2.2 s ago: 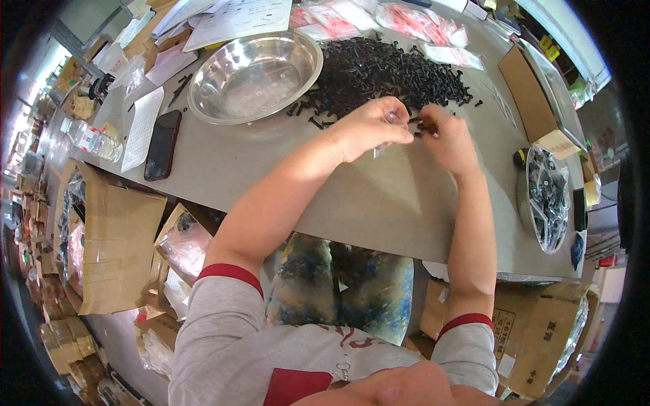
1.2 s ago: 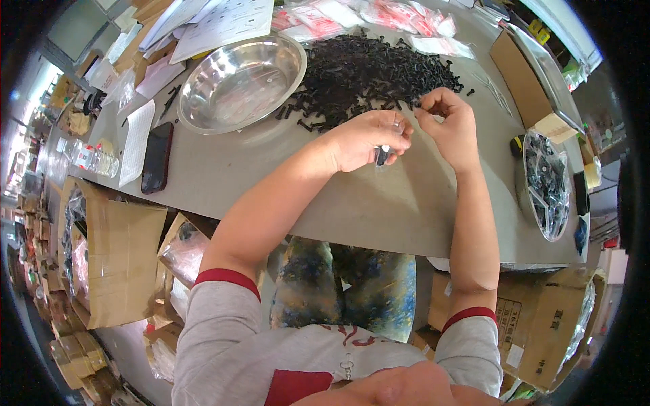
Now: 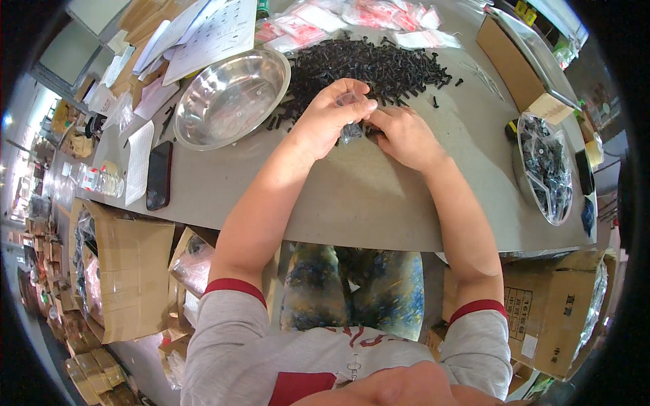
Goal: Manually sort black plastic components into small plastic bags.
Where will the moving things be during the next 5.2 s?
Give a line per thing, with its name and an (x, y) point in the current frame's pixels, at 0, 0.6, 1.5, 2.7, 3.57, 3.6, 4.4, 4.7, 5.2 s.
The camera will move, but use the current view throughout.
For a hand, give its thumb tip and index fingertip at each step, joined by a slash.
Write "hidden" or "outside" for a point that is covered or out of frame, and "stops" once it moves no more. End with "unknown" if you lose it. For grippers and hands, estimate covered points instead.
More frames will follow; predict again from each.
small clear zip bag of black components: (350, 124) (373, 130) (379, 135) (512, 84) hidden hidden hidden hidden hidden
left hand: (371, 102)/(368, 92) (396, 147)/(391, 128) (385, 129)/(388, 115) (373, 108)/(367, 98) (254, 82)/(257, 77) (251, 85)/(252, 80) (359, 94)/(361, 98) (362, 103)/(360, 111) (368, 108)/(376, 107)
right hand: (382, 134)/(371, 121) (390, 109)/(387, 96) (391, 124)/(389, 116) (526, 101)/(522, 102) (414, 96)/(418, 90) (400, 97)/(404, 91) (393, 112)/(396, 98) (381, 126)/(383, 108) (391, 120)/(394, 107)

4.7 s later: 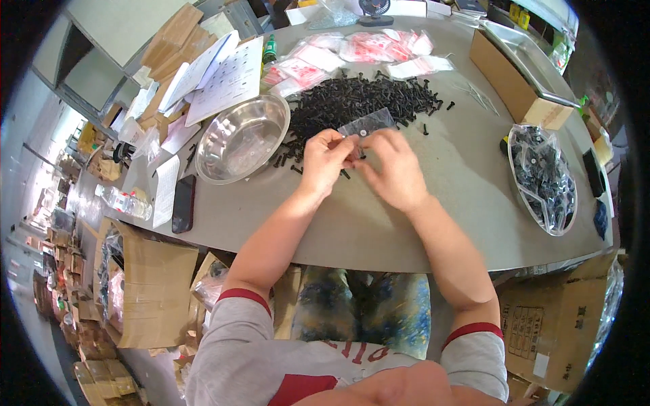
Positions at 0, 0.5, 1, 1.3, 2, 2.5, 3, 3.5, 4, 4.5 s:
small clear zip bag with white dot: (367, 127) (362, 144) (367, 146) (365, 158) (357, 147) (359, 156) (343, 131) (352, 139) (326, 127) (326, 127)
left hand: (353, 138)/(352, 145) (357, 143)/(365, 141) (365, 151)/(371, 150) (365, 157)/(367, 160) (346, 121)/(352, 141) (367, 164)/(360, 140) (349, 142)/(341, 128) (368, 155)/(366, 142) (344, 124)/(336, 118) (344, 125)/(336, 119)
right hand: (368, 158)/(367, 142) (379, 152)/(380, 140) (376, 157)/(381, 142) (379, 157)/(376, 146) (373, 172)/(363, 161) (379, 164)/(360, 160) (378, 147)/(380, 144) (351, 131)/(354, 130) (360, 148)/(354, 135) (361, 149)/(352, 136)

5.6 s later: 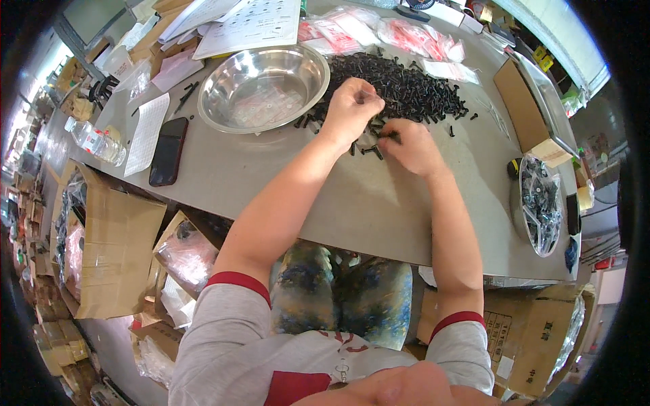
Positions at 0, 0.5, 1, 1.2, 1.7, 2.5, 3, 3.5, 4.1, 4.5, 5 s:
small clear zip bag with white dot: (363, 99) (354, 94) (374, 113) (379, 115) (376, 115) (372, 112) (384, 133) (378, 126) (380, 134) (388, 129) (389, 129)
small bunch of black plastic components: hidden hidden hidden hidden hidden hidden hidden (414, 129) (426, 126) (428, 126) (426, 120)
left hand: (382, 101)/(374, 95) (377, 91)/(366, 84) (394, 109)/(382, 96) (397, 127)/(388, 112) (396, 113)/(390, 104) (395, 114)/(385, 99) (406, 140)/(400, 127) (398, 115)/(388, 108) (403, 129)/(394, 120) (406, 143)/(401, 129) (406, 142)/(402, 132)
right hand: (388, 138)/(388, 129) (385, 133)/(384, 121) (404, 132)/(403, 122) (405, 132)/(404, 122) (406, 127)/(407, 116) (406, 160)/(405, 151) (407, 105)/(409, 106) (417, 132)/(416, 124) (428, 131)/(429, 121) (432, 132)/(433, 123) (421, 123)/(426, 118)

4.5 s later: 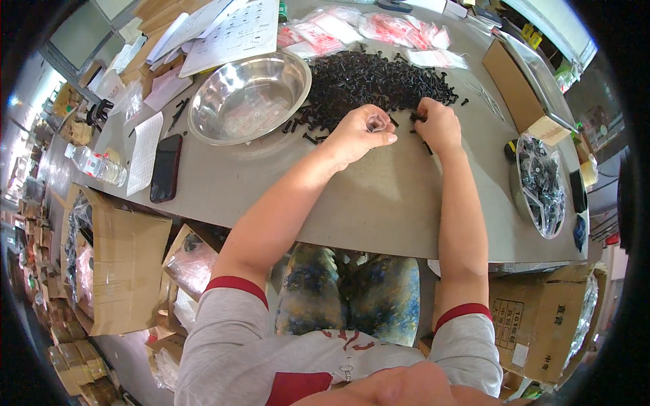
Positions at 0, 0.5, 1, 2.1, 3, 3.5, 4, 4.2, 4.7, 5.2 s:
small clear zip bag with white dot: (375, 125) (376, 125) (377, 141) (373, 137) (373, 153) (383, 133) (369, 120) (373, 115) (381, 135) (378, 132)
left hand: (394, 137)/(388, 123) (394, 136)/(389, 126) (377, 101)/(396, 118) (391, 127)/(390, 124) (387, 133)/(394, 130) (371, 109)/(372, 111) (362, 95)/(358, 94) (358, 94)/(353, 92) (375, 109)/(396, 120) (378, 121)/(377, 122)
right hand: (422, 123)/(422, 113) (409, 115)/(414, 109) (415, 121)/(415, 107) (419, 124)/(419, 114) (386, 133)/(381, 131) (383, 121)/(387, 116) (389, 118)/(394, 121) (387, 111)/(395, 116) (399, 113)/(402, 119) (426, 143)/(422, 130)

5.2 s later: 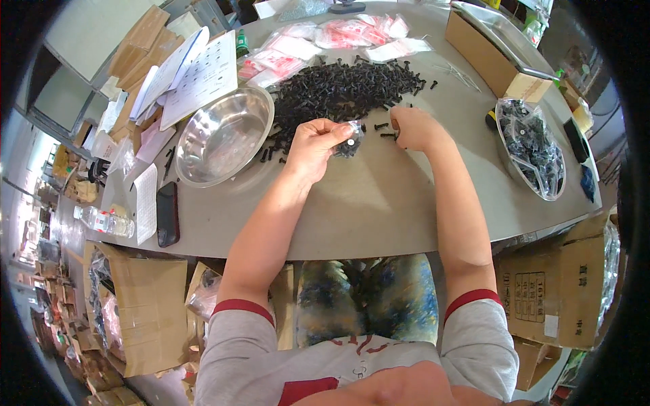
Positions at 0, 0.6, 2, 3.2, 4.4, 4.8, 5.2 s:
small clear zip bag with white dot: (348, 139) (335, 138) (335, 147) (354, 142) (348, 139) stops
left hand: (345, 129)/(345, 130) (341, 131)/(330, 122) (334, 140)/(336, 146) (350, 129)/(350, 141) (339, 126)/(347, 141) stops
right hand: (403, 137)/(396, 125) (369, 133)/(364, 120) (343, 147)/(340, 139) (354, 131)/(355, 123) (355, 134)/(352, 123) (353, 133)/(352, 124) (350, 128)/(352, 124)

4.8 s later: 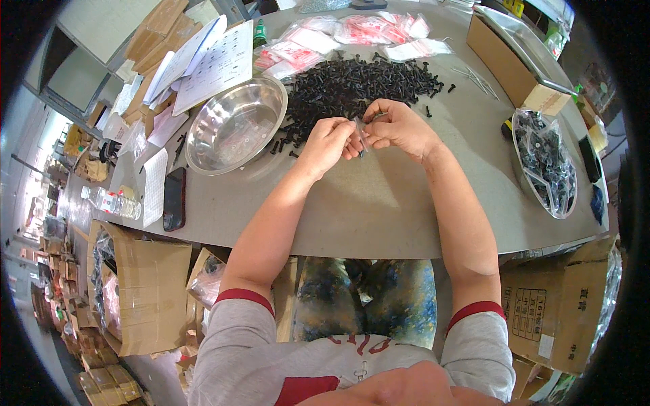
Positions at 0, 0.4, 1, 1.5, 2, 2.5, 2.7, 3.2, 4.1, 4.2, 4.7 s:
small clear zip bag with white dot: (361, 137) (361, 137) (363, 141) (360, 145) (363, 119) (356, 123) (354, 126) (357, 130) (377, 112) (376, 116) (378, 119)
left hand: (351, 122)/(360, 139) (352, 123)/(360, 139) (361, 123)/(362, 143) (353, 132)/(346, 143) (345, 107)/(353, 113) (343, 109)/(343, 104) (362, 129)/(354, 113) (352, 134)/(357, 110) (361, 114)/(377, 122) (354, 104)/(379, 120) (355, 104)/(383, 123)
right hand: (366, 131)/(366, 122) (363, 126)/(365, 122) (368, 133)/(369, 121) (368, 130)/(367, 117) (373, 112)/(374, 106) (377, 124)/(375, 118) (381, 125)/(376, 117) (366, 133)/(372, 131) (384, 96)/(381, 94) stops

